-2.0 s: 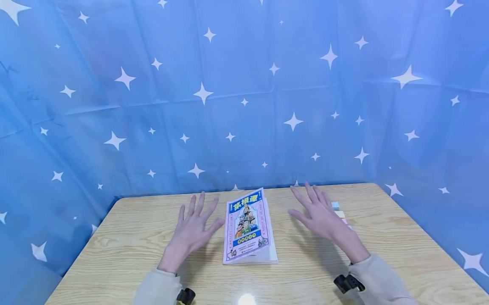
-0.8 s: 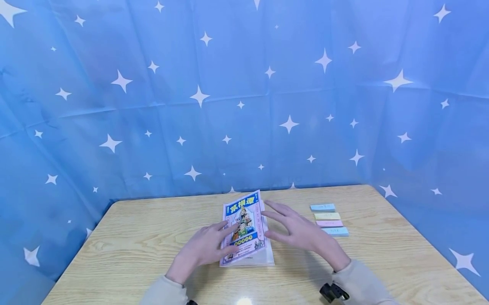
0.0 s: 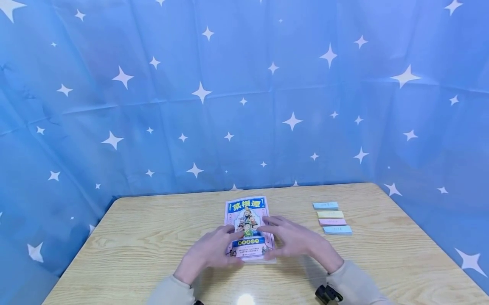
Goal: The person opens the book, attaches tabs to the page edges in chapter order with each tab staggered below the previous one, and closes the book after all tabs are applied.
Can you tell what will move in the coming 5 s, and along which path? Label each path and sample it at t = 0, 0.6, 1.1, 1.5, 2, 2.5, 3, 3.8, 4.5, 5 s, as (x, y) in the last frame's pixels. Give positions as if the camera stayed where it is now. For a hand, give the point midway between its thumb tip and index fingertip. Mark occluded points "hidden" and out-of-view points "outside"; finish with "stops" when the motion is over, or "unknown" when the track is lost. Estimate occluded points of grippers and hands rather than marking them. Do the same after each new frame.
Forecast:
right hand: (266, 243) (267, 242) (267, 240) (268, 237) (267, 229) (268, 226) (268, 227) (271, 238) (274, 218) (268, 214)

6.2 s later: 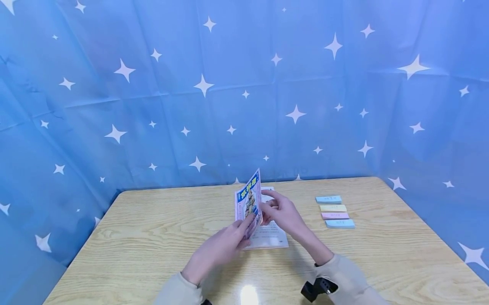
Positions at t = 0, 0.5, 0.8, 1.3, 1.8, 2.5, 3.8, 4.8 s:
illustrated paperback book: (256, 214) (255, 215) (254, 215) (249, 214) (241, 215) (239, 219) stops
left hand: (259, 227) (255, 204) (254, 199) (234, 204) (222, 212) (223, 222) (233, 227) (231, 229)
right hand: (266, 198) (256, 197) (249, 203) (239, 223) (239, 234) (240, 238) (241, 198) (241, 209)

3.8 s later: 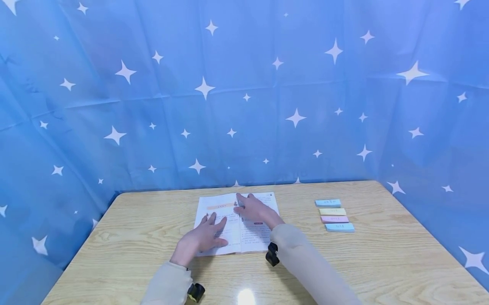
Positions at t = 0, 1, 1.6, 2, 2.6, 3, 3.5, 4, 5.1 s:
right hand: (241, 200) (241, 212) (245, 239) (254, 257) (248, 242) (257, 222) (275, 202) (307, 190) (337, 203)

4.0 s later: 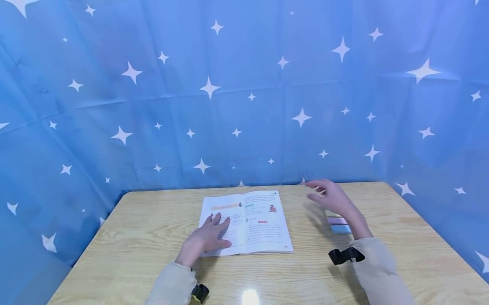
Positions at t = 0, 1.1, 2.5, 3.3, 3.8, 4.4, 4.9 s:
blue sticky tab pad: hidden (334, 203) (304, 183) (270, 206) (266, 206) (259, 207) (237, 194)
right hand: (312, 190) (344, 204) (315, 185) (283, 205) (280, 206) (283, 204) (290, 196)

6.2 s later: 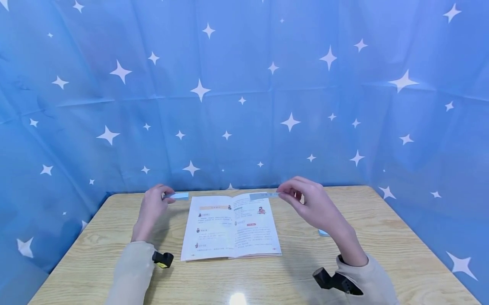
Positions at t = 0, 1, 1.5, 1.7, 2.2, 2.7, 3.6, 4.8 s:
blue sticky tab pad: (176, 196) (166, 206) stops
single blue sticky tab: (264, 196) (266, 195) (268, 186) (270, 183) (271, 173) (272, 177) (274, 197) (276, 200)
left hand: (179, 196) (169, 208) (182, 194) (197, 191) (226, 192) (247, 195) (260, 211) (270, 209)
right hand: (285, 196) (286, 196) (288, 188) (289, 186) (288, 175) (287, 173) (289, 192) (289, 196)

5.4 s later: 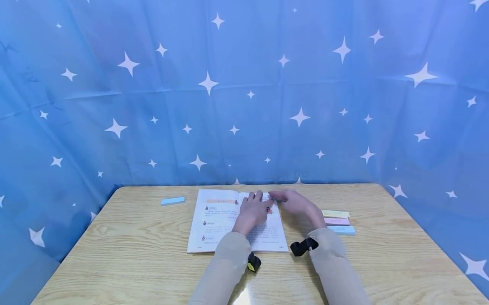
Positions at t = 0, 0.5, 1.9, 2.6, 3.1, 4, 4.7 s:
left hand: (277, 205) (278, 204) (262, 208) (246, 219) (234, 232) (230, 234) (243, 237)
right hand: (282, 197) (282, 199) (278, 204) (277, 231) (281, 240) (276, 244) (270, 234)

